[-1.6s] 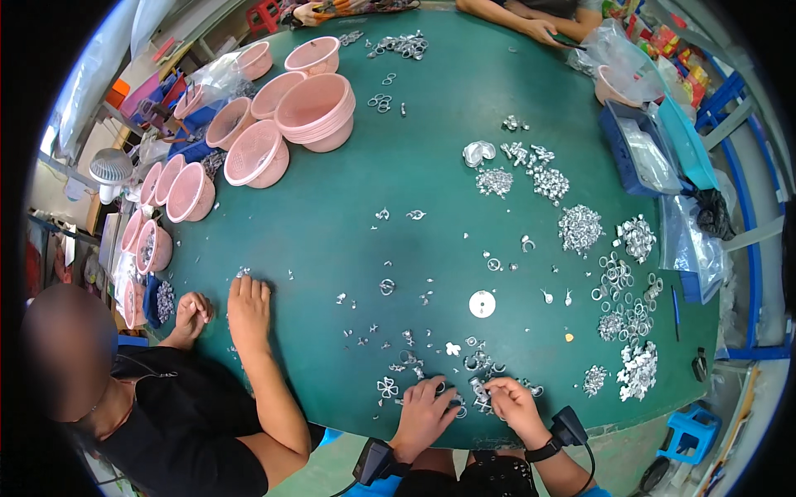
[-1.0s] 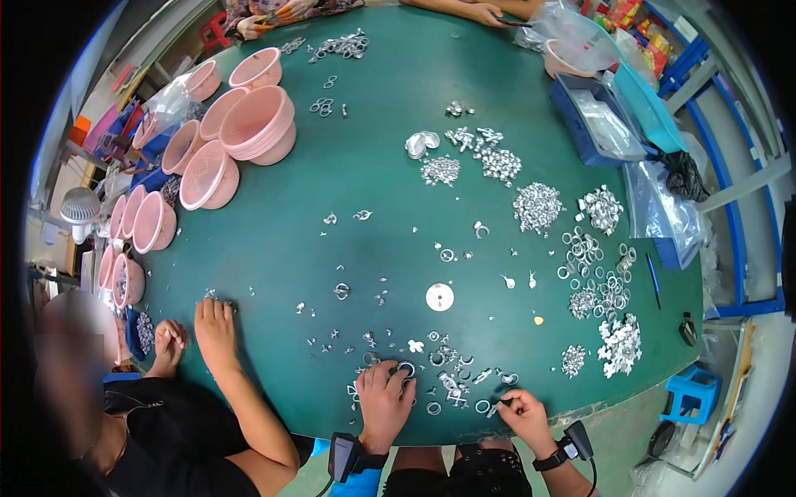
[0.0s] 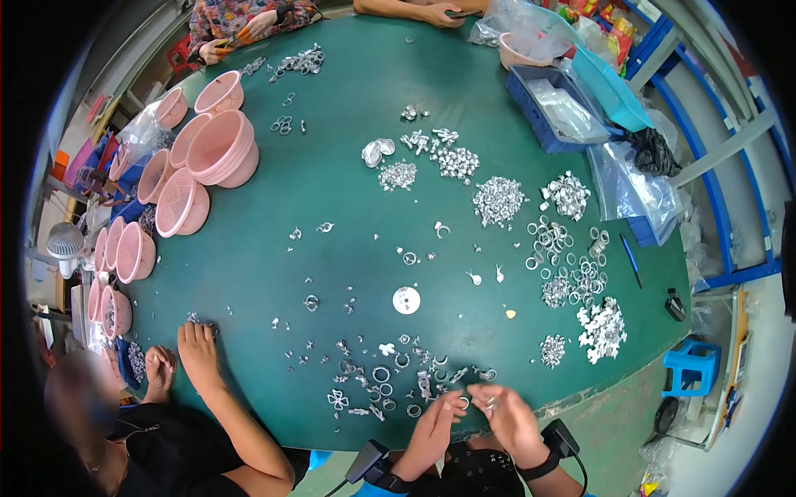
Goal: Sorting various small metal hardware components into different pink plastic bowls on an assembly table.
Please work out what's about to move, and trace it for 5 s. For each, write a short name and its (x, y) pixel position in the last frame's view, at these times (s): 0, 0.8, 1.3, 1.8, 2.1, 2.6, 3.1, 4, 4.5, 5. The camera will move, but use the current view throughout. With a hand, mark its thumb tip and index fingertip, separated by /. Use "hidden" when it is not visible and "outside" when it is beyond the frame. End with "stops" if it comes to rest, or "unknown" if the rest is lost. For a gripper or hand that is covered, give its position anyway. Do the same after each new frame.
small silver charm: (489, 404) (474, 392) (463, 383) (360, 284) (313, 233) (284, 215) (305, 234) hidden hidden hidden
bunch of small silver parts: (461, 403) (422, 405) (397, 406) (383, 414) (360, 426) hidden hidden hidden (325, 396) (311, 394)
left hand: (447, 401)/(458, 395) (436, 407)/(446, 397) (393, 402)/(405, 395) (376, 396)/(390, 410) (346, 407)/(362, 417) (239, 360)/(249, 367) (230, 335)/(228, 337) (225, 328)/(224, 328) (215, 334)/(211, 329) (259, 366)/(262, 369)
right hand: (509, 395)/(480, 394) (467, 388)/(447, 390) (481, 365)/(470, 360) (391, 358)/(387, 350) (346, 228)/(333, 206) (342, 199)/(337, 187) (331, 233)/(331, 223) (347, 449)/(343, 442) (415, 421)/(414, 412) (437, 429)/(435, 416)

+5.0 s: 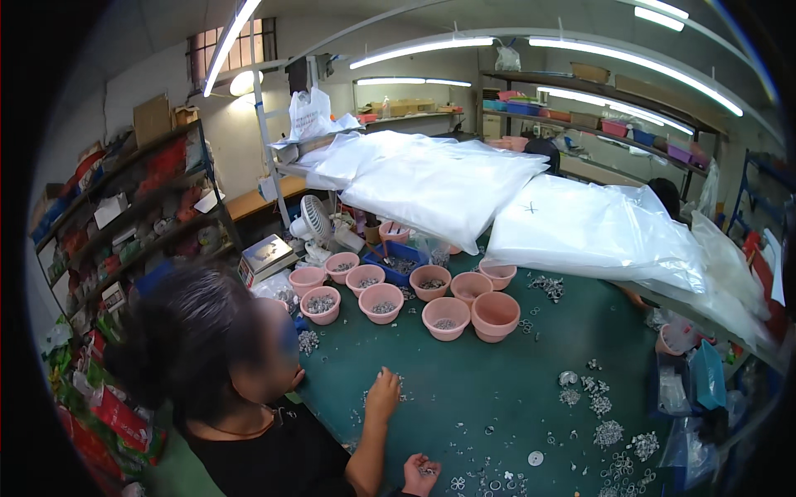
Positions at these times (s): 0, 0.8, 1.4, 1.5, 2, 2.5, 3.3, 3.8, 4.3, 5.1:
bunch of small silver parts: (427, 471) hidden hidden hidden hidden (453, 486) (439, 471) hidden hidden hidden
left hand: (413, 434)/(413, 436) (456, 440)/(451, 452) (462, 370)/(460, 374) (461, 366)/(459, 369) (464, 425)/(462, 422) (457, 490)/(453, 480) (447, 468)/(443, 466) (434, 467)/(431, 470) stops
right hand: outside outside outside outside outside outside outside (499, 484)/(500, 482) (501, 482)/(504, 479) (517, 470)/(520, 465)

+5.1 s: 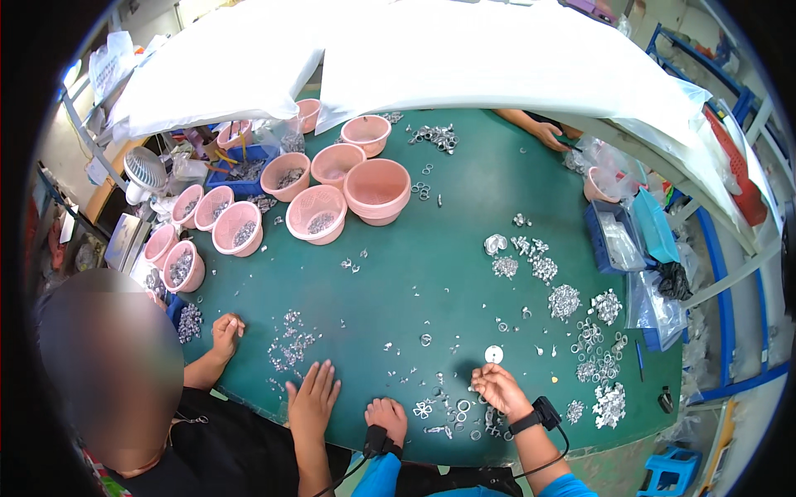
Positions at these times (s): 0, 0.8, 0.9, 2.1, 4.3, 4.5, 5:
right hand: (482, 378)/(482, 373) (460, 338)/(462, 335) (458, 337)/(460, 334) (510, 336)/(513, 331) (549, 379)/(549, 380) (549, 374)/(549, 377) (512, 401)/(511, 399)

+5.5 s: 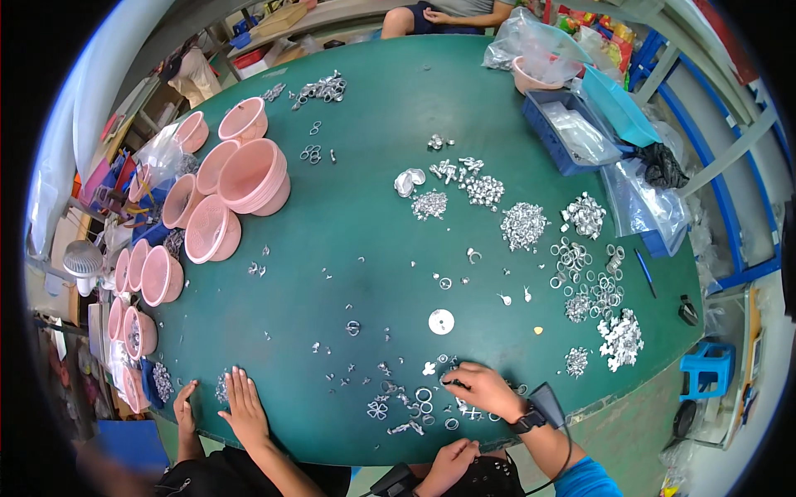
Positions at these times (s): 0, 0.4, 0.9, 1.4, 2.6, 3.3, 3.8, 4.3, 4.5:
silver ring with ornament: (446, 379) (453, 345) stops
bunch of tiny silver studs: hidden hidden hidden (387, 385) (404, 388) (397, 391) (409, 393) (469, 415) (496, 410)
left hand: (470, 444)/(472, 455) (464, 442)/(466, 455) (442, 439)/(448, 448) (389, 413)/(374, 406) (383, 411)/(378, 410) (334, 400)/(351, 387) (361, 401)/(364, 389) (395, 406)/(395, 396) (416, 408)/(419, 399)
right hand: (448, 381)/(445, 377) (441, 384)/(435, 378) (402, 402)/(399, 396) (392, 389)/(391, 377) (409, 389)/(406, 388) (391, 375)/(381, 376) (408, 379)/(397, 382) (466, 401)/(457, 403) (512, 403)/(505, 406)

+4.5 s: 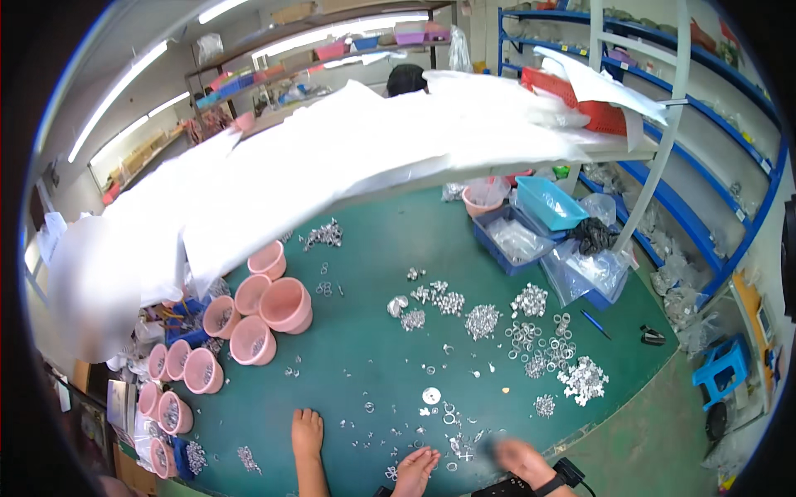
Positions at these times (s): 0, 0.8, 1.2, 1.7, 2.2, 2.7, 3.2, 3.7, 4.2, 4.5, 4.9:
bunch of tiny silver studs: (492, 450) (563, 421) (577, 423) (554, 416) (468, 365) (488, 369) hidden hidden hidden hidden hidden
left hand: (429, 454)/(430, 450) (470, 423)/(478, 426) (522, 408)/(529, 410) (491, 430)/(499, 430) (430, 456)/(439, 455) (444, 481)/(449, 478) (434, 471)/(431, 468) (418, 476)/(411, 468) (459, 467)/(454, 454) (468, 463)/(465, 451) (457, 473)/(455, 466)
right hand: (504, 443)/(498, 446) (576, 408)/(561, 405) (588, 411)/(573, 409) (560, 403)/(547, 404) (466, 348)/(454, 356) (475, 376)/(470, 380) (493, 445)/(489, 440) (494, 434)/(492, 425) (470, 434)/(473, 429) (475, 424)/(476, 423) (467, 419)/(467, 415)

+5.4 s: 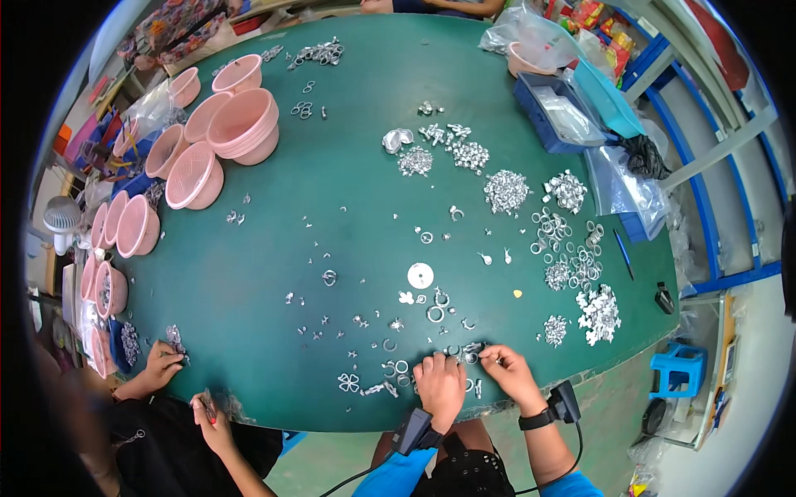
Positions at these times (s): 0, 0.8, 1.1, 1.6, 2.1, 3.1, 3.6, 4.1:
bunch of small silver fittings: (480, 354) (447, 366) (464, 368) (396, 365) (368, 321) (381, 339) hidden hidden
left hand: (460, 366)/(452, 363) (397, 393)/(392, 388) (371, 392)/(366, 387) (372, 387)/(363, 376) (353, 366)/(349, 364) (310, 311)/(306, 308) (317, 347)/(309, 340) (337, 338)/(334, 331)
right hand: (486, 361)/(482, 358) (446, 370)/(455, 365) (462, 366)/(463, 361) (400, 371)/(399, 363) (374, 325)/(379, 320) (384, 338)/(374, 333) (417, 334)/(434, 362) unknown

